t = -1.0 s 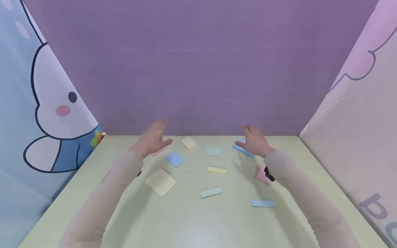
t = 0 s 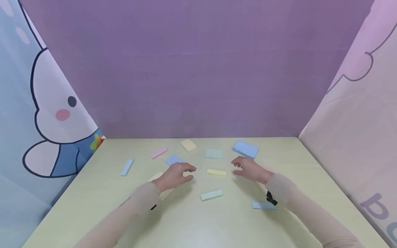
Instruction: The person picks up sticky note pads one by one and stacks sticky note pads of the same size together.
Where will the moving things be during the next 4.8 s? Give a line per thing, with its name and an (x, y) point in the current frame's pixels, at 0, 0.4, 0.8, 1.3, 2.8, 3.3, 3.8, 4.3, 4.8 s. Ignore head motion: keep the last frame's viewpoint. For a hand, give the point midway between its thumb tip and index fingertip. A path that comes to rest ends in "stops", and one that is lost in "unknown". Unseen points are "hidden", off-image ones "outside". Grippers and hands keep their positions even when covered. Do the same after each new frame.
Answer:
left hand: (193, 174) (204, 170) (210, 171) stops
right hand: (232, 168) (225, 171) (224, 173) (221, 174) (222, 173) (222, 172) (214, 182) (213, 196) (213, 197)

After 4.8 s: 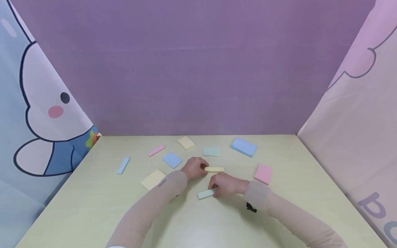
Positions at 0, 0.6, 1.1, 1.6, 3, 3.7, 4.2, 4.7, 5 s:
narrow green sticky note pad: (208, 194) (208, 193) (209, 189) (214, 184) (216, 167) stops
right hand: (210, 194) (211, 194) (211, 191) (216, 184) (219, 169) (217, 169) stops

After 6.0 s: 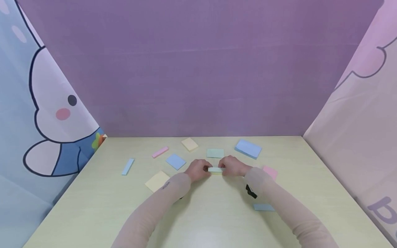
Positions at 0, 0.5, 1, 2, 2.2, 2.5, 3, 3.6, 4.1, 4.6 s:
right hand: (221, 172) (221, 172) (221, 172) (233, 170) (239, 174) (246, 181) (255, 197) (265, 209) stops

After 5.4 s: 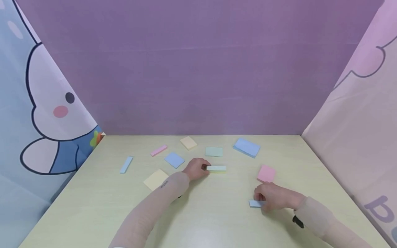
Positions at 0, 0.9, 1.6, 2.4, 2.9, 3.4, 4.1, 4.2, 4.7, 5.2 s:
narrow blue sticky note pad: (261, 204) (252, 192) (240, 178) (227, 167) (222, 165) (217, 166) stops
right hand: (259, 206) (253, 193) (241, 180) (226, 170) (221, 168) (216, 168) stops

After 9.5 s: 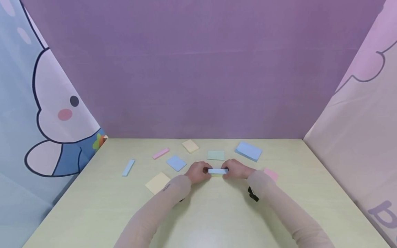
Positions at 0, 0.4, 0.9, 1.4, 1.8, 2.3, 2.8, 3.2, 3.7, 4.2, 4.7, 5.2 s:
left hand: (210, 173) (210, 174) (209, 174) (210, 173) (210, 173) (210, 173) (203, 169) (186, 157) (162, 147) (157, 157) stops

